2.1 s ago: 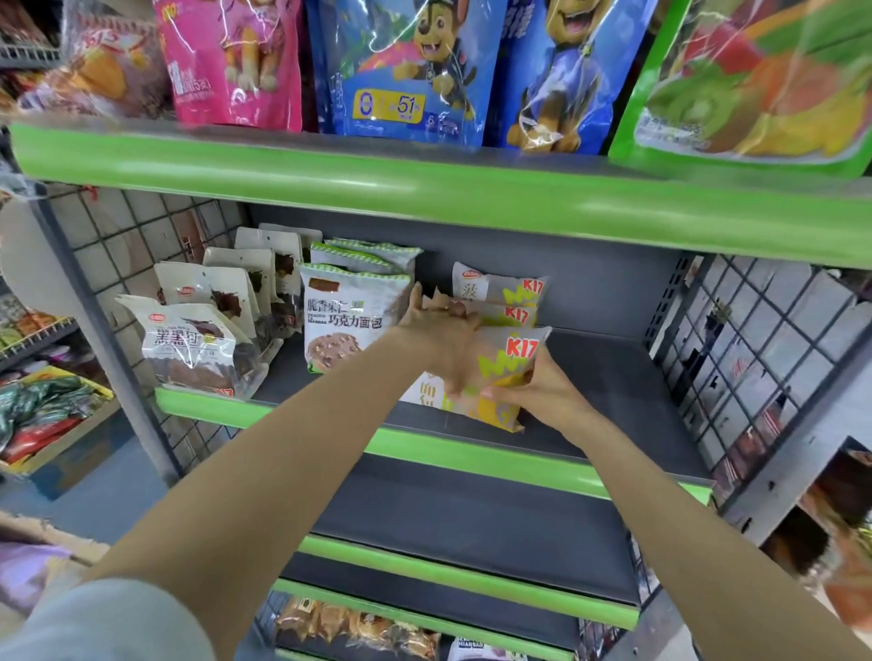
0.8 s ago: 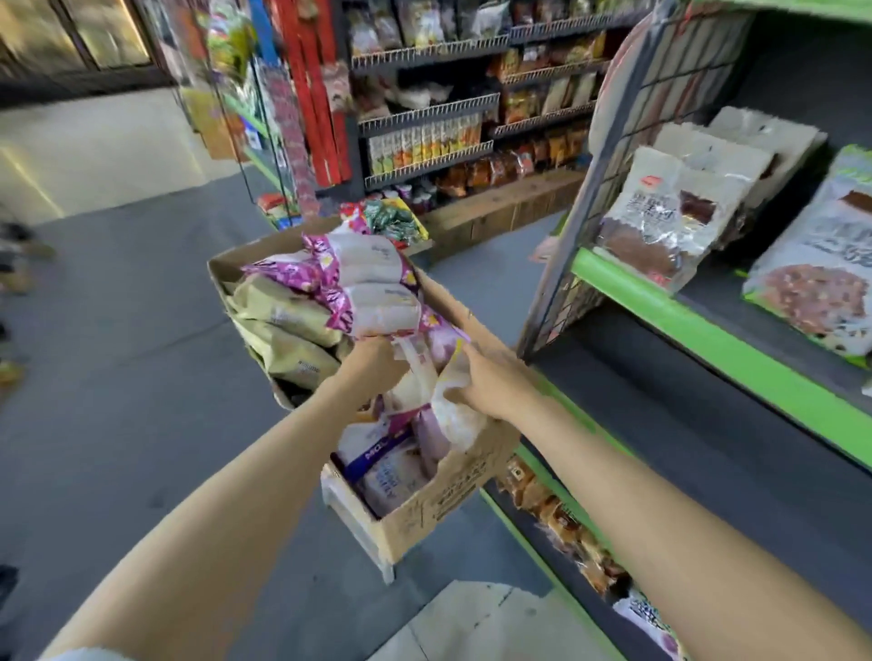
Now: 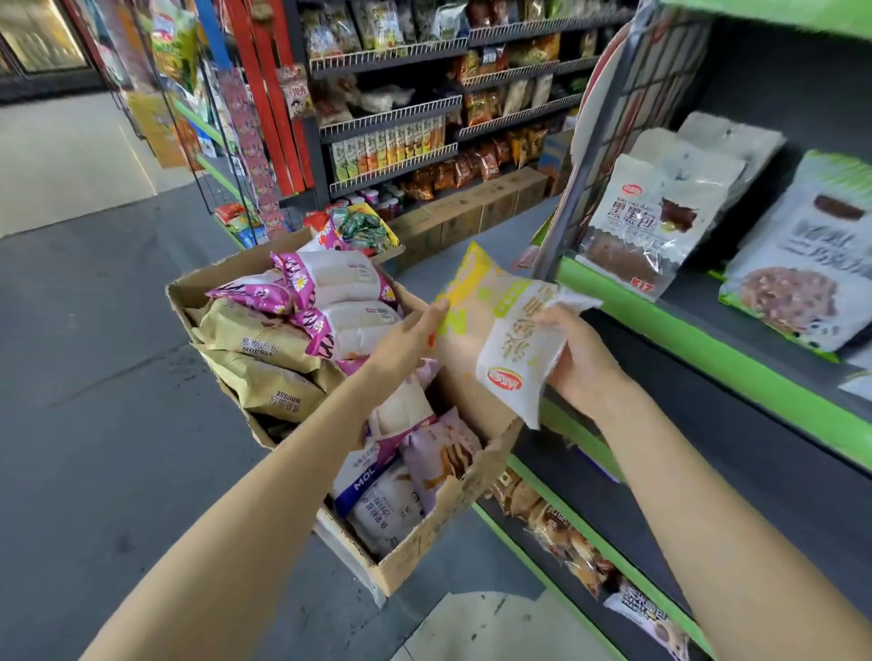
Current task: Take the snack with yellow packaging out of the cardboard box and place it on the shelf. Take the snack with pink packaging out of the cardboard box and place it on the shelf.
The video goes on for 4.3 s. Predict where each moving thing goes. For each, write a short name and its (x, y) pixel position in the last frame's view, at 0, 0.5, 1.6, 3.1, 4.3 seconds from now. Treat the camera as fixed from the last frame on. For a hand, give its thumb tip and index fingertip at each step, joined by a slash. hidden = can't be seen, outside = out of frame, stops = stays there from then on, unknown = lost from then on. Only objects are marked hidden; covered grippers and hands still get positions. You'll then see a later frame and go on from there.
yellow and white bread packet: (507, 331) outside outside outside outside
left hand: (445, 301)/(446, 320) (827, 336)/(813, 261) outside (720, 314)/(722, 310) (289, 284)/(295, 296)
right hand: (528, 318)/(520, 310) (852, 347)/outside outside (774, 331)/(756, 305) (369, 328)/(363, 297)

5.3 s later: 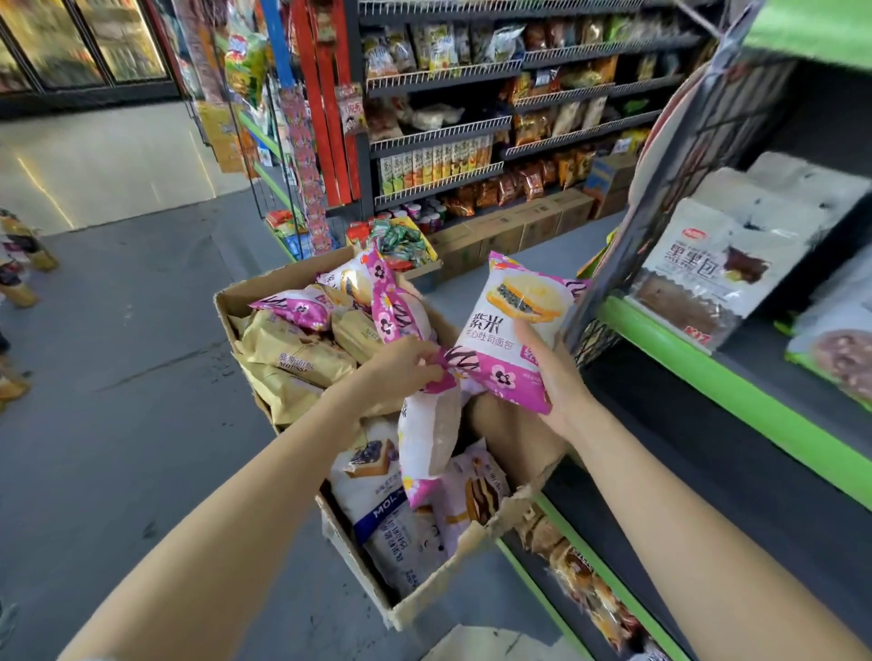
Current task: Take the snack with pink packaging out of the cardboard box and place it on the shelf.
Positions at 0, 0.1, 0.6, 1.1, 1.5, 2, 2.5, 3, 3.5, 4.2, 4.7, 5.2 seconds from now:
pink and white bread packet: (515, 331) (549, 330) outside hidden outside outside outside outside stops
pink and white bread packet: (428, 429) (452, 431) outside outside outside outside outside outside outside outside outside outside
left hand: (438, 368)/(433, 378) (454, 364)/(446, 377) outside unknown
right hand: (511, 325)/(513, 319) (539, 331)/(539, 316) outside unknown

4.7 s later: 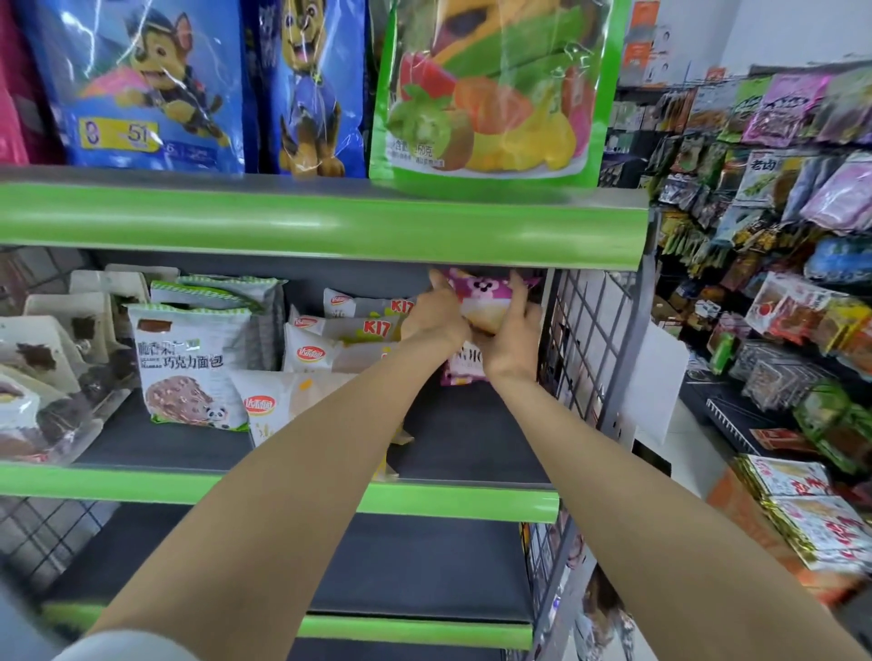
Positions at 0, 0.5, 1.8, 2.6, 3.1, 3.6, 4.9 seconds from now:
pink and white bread packet: (482, 311) (480, 346) hidden hidden hidden hidden hidden
pink and white bread packet: hidden hidden outside outside outside outside (492, 348)
pink and white bread packet: hidden hidden outside outside outside outside (390, 342)
left hand: (449, 318)/(437, 277) (454, 328)/(461, 297) outside outside outside outside (309, 287)/(321, 298)
right hand: (467, 334)/(511, 274) (468, 355)/(503, 291) outside outside outside outside (476, 332)/(517, 319)

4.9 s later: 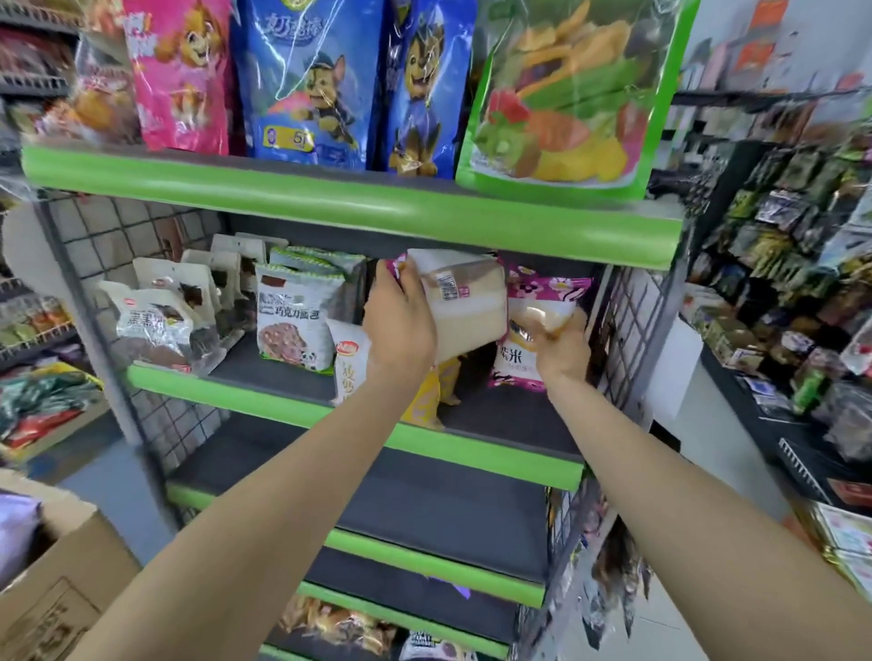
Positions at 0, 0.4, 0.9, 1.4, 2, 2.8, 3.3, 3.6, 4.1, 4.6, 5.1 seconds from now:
pink and white bread packet: (537, 327) (528, 353) (538, 316) stops
pink and white bread packet: (456, 303) (475, 306) (534, 341) (534, 361) (525, 373) (525, 383) stops
pink and white bread packet: outside outside outside outside outside outside outside outside outside outside (149, 354)
left hand: (399, 259)/(406, 269) (421, 261)/(424, 269) (537, 387)/(530, 347) (512, 390)/(492, 312) (486, 386)/(476, 339) (344, 313)/(344, 305) outside outside outside outside (104, 378)/(96, 343)
right hand: (526, 316)/(565, 311) (548, 340)/(573, 302) (530, 322)/(543, 318) (561, 312)/(569, 318) (502, 388)/(564, 340) (375, 354)/(357, 340) outside outside outside outside (74, 350)/(111, 341)

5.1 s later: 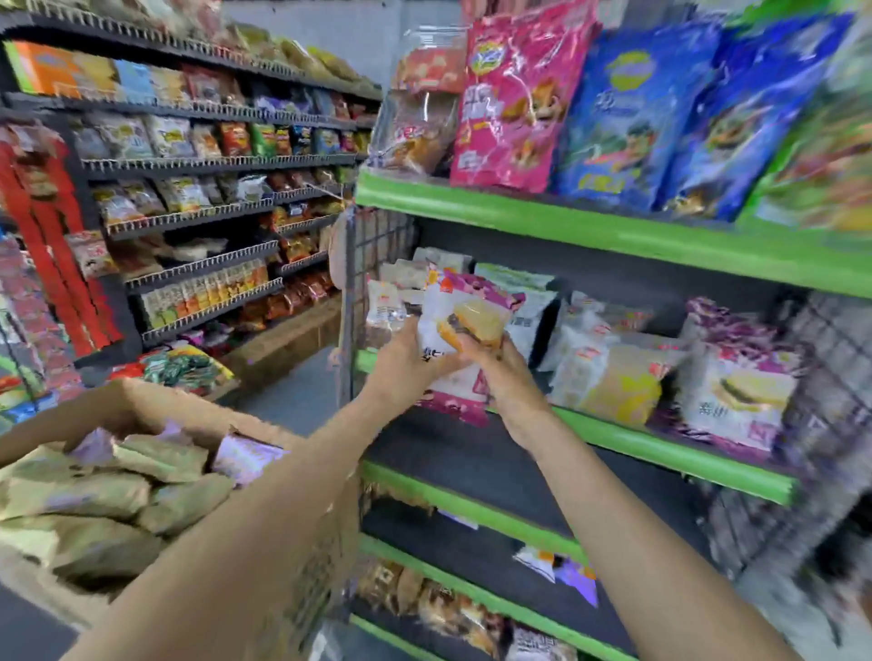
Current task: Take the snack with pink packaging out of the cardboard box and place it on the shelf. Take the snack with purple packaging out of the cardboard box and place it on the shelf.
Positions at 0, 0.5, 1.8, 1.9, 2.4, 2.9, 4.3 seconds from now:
pink and white bread packet: (463, 341) (519, 333) stops
light purple cake packet: (245, 459) (245, 459) (245, 459) (245, 459) (240, 476) (249, 492) (189, 492)
left hand: (467, 355)/(435, 328) (538, 340)/(497, 319) (336, 382)/(332, 400) (271, 399)/(268, 416) (173, 460)/(162, 431) (176, 477)/(174, 457) (184, 492)/(137, 488)
right hand: (459, 331)/(462, 327) (578, 362)/(573, 320) (377, 401)/(369, 405) (332, 413)/(320, 409) (236, 449)/(238, 422) (255, 452)/(255, 446) (259, 542)/(269, 531)

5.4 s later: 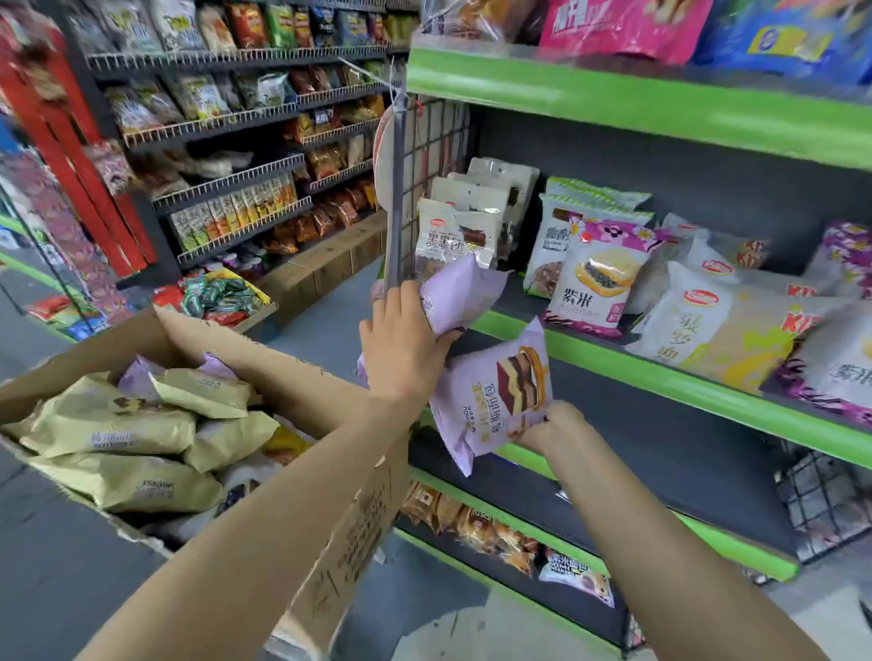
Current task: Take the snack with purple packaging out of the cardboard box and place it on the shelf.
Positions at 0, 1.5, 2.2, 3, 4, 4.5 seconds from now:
light purple cake packet: (450, 300) (502, 382) (495, 351) (489, 327) hidden hidden
light purple cake packet: (493, 395) (540, 371) (548, 348) (533, 334) (493, 327) (492, 332)
left hand: (455, 320)/(418, 293) (503, 374)/(477, 365) (482, 332)/(473, 338) (478, 317)/(472, 304) (488, 313)/(470, 301) (477, 322)/(470, 321)
right hand: (542, 408)/(521, 399) (549, 362)/(542, 358) (544, 345)/(542, 344) (534, 357)/(539, 340) (493, 337)/(502, 336) (501, 335)/(515, 323)

